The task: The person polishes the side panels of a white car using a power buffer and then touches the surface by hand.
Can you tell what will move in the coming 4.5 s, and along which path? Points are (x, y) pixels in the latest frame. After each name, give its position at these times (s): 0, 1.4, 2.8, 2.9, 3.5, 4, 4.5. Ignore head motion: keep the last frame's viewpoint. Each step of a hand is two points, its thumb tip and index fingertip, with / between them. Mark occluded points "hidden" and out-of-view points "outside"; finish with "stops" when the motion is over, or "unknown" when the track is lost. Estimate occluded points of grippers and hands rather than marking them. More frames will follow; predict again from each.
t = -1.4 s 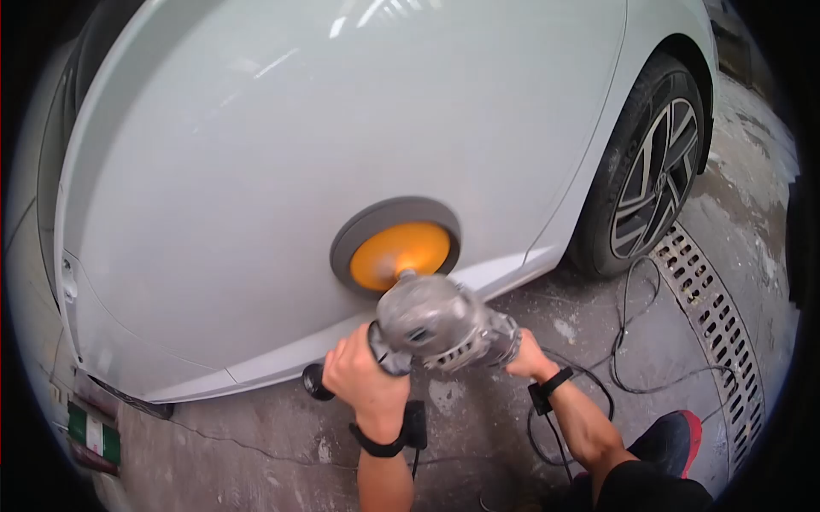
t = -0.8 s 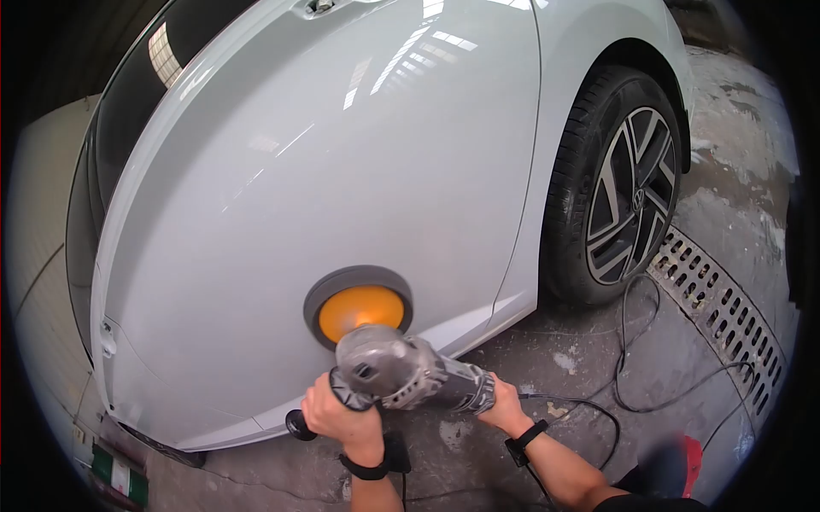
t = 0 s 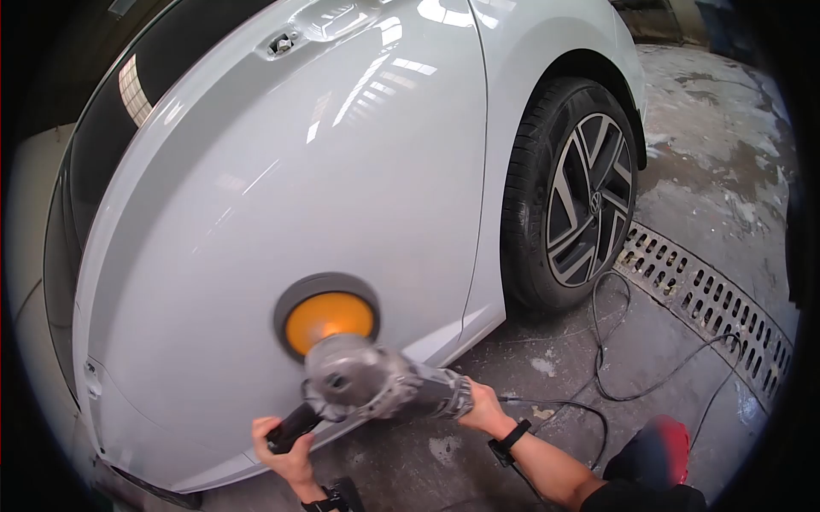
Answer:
grey power buffer with orange pad: (360, 374) (424, 326) (437, 401) (408, 415) (289, 478) (400, 421) (286, 477)
left hand: (310, 431)/(278, 422) (380, 384)/(337, 388) (398, 465)/(385, 464) (374, 476)/(364, 474) (289, 510)/outside (356, 480)/(350, 481) (281, 511)/outside
right hand: (451, 407)/(451, 382) (505, 372)/(500, 352) (521, 407)/(514, 400) (496, 420)/(489, 413) (357, 477)/(351, 469) (495, 449)/(488, 440) (353, 488)/(346, 476)

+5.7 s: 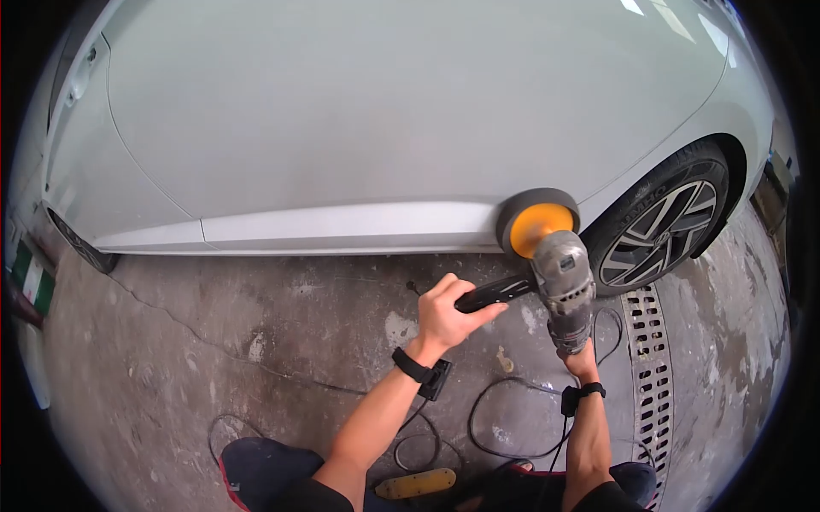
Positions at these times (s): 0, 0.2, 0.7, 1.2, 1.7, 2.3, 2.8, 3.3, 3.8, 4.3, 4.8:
grey power buffer with orange pad: (560, 271) (557, 254) (263, 234) (220, 209) (492, 122) (158, 177) (345, 93) (618, 85) (194, 75) outside (149, 48)
left hand: (500, 305)/(474, 293) (482, 286)/(452, 272) (221, 272)/(211, 262) (176, 251)/(178, 245) (316, 128)/(266, 103) (127, 226)/(129, 229) (198, 140)/(168, 143) outside (88, 124)/(91, 127) outside (75, 115)/(70, 126)
right hand: (560, 349)/(559, 336) (545, 332)/(547, 315) (356, 286)/(347, 256) (327, 283)/(326, 256) (477, 309)/(481, 295) (242, 250)/(247, 238) (433, 293)/(434, 265) (538, 312)/(549, 292) (311, 228)/(330, 202) (541, 308)/(563, 270) (194, 219)/(214, 177)

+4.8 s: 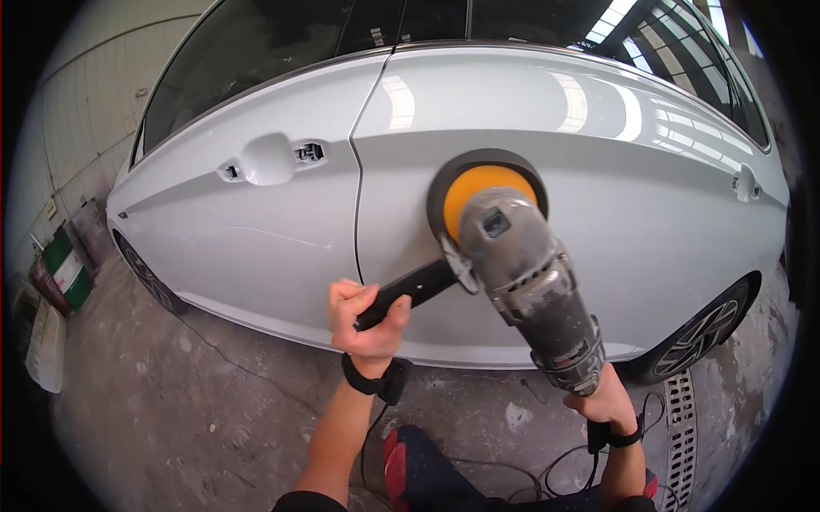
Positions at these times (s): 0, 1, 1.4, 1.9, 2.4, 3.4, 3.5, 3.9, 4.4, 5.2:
grey power buffer with orange pad: (520, 269) (564, 286) (432, 285) (688, 273) (741, 280) (405, 225) (442, 224) (657, 224) (745, 269) (749, 270)
left hand: (406, 296)/(373, 294) (439, 285)/(426, 290) (293, 307)/(302, 316) (651, 244)/(635, 262) (742, 222)/(728, 218) (286, 271)/(306, 272) (309, 264)/(329, 264) (588, 229)/(575, 240) (741, 260)/(735, 268) (742, 257)/(737, 265)
right hand: (569, 397)/(566, 373) (575, 414)/(578, 388) (556, 379)/(555, 337) (668, 382)/(674, 363) (682, 373)/(684, 372) (556, 295)/(552, 276) (574, 300)/(573, 280) (679, 309)/(682, 287) (729, 351)/(729, 340) (729, 353)/(728, 344)

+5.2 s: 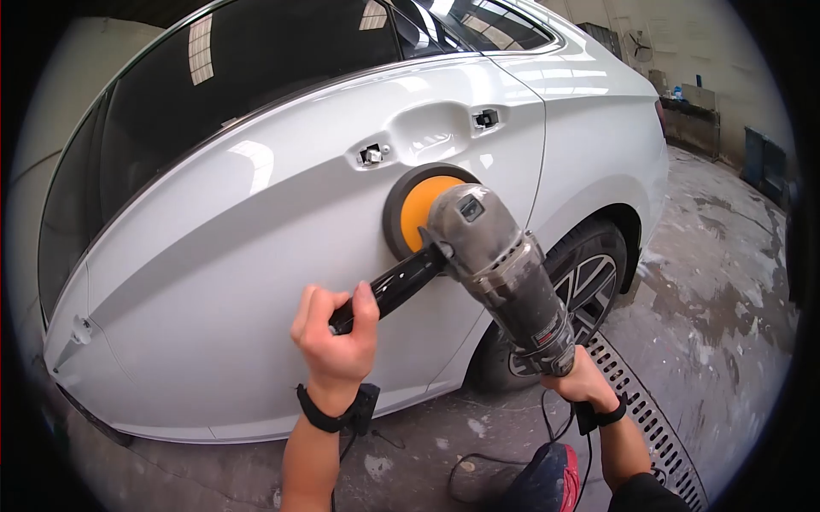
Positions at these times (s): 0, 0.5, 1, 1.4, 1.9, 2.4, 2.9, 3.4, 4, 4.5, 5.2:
grey power buffer with orange pad: (491, 260) (232, 347) (327, 83) (570, 21) (381, 45) (74, 274) (49, 345) (42, 302) (42, 354) hidden (43, 347)
left hand: (361, 286)/(346, 306) (143, 384)/(156, 386) (151, 86)/(128, 104) outside (188, 46)/(173, 56) (36, 288)/(33, 298) unknown
right hand: (547, 376)/(541, 362) (392, 402)/(381, 360) (622, 282)/(588, 258) (718, 189)/(707, 182) (637, 257)/(619, 247) (78, 408)/(87, 403) (53, 374)/(58, 362) unknown

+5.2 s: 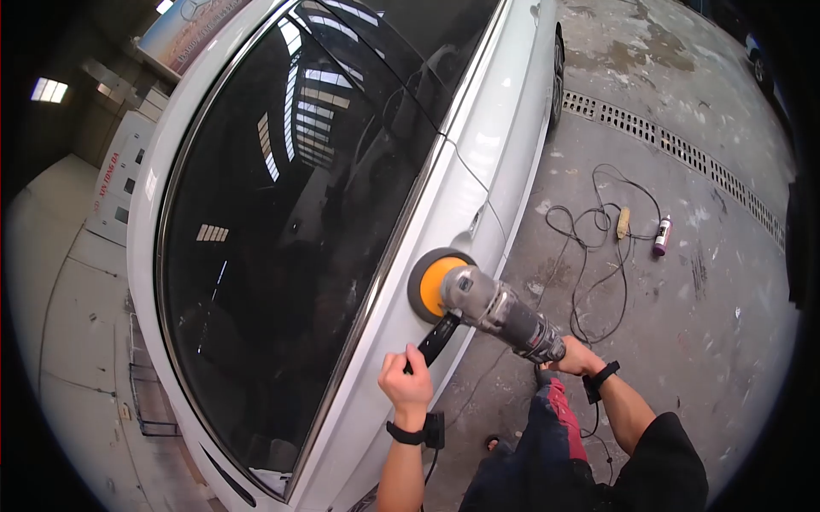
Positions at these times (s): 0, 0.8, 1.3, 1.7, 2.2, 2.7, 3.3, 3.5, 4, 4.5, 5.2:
grey power buffer with orange pad: (480, 303) (374, 489) (363, 511) (391, 474) outside (381, 481) (411, 433) (385, 465) outside (377, 488) (478, 326)
left hand: (413, 346)/(415, 359) outside outside (352, 510)/(361, 510) outside (336, 509)/(346, 510) (343, 470)/(348, 477) (330, 498)/(337, 504) outside outside (406, 370)/(420, 388)
right hand: (545, 369)/(545, 357) (449, 493)/(443, 485) (424, 504)/(414, 495) (464, 474)/(459, 469) (402, 511)/(392, 503) (452, 484)/(447, 474) (472, 460)/(466, 455) (449, 482)/(443, 477) (416, 511)/(409, 503) (449, 491)/(442, 481) (548, 370)/(540, 363)

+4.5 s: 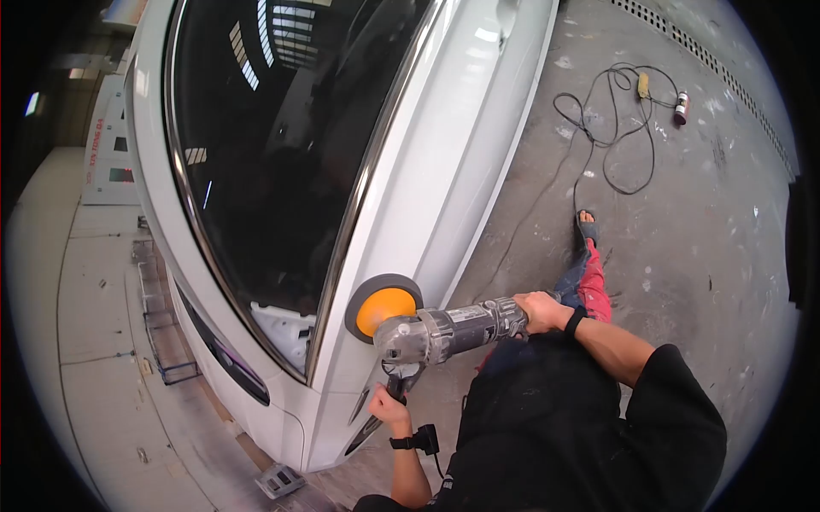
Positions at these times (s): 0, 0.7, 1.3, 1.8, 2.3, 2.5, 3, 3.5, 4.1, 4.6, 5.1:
grey power buffer with orange pad: (430, 332) (541, 63) (517, 130) (544, 6) outside (541, 10) (530, 76) outside (536, 74) (439, 307) (402, 438)
left hand: (375, 384)/(394, 392) (482, 66)/(500, 93) (466, 175)/(497, 197) (505, 6)/(531, 31) outside outside/(514, 21) (487, 103)/(517, 128) outside (483, 106)/(503, 142) (393, 382)/(412, 389) (409, 482)/(426, 479)
right hand: (524, 325)/(513, 310) (618, 134)/(608, 128) (612, 136)/(598, 128) (629, 54)/(618, 49) (626, 44)/(621, 41) (624, 71)/(617, 69) (624, 100)/(611, 94) (630, 43)/(625, 38) (628, 140)/(618, 130) (532, 296)/(523, 290) (451, 404)/(441, 400)

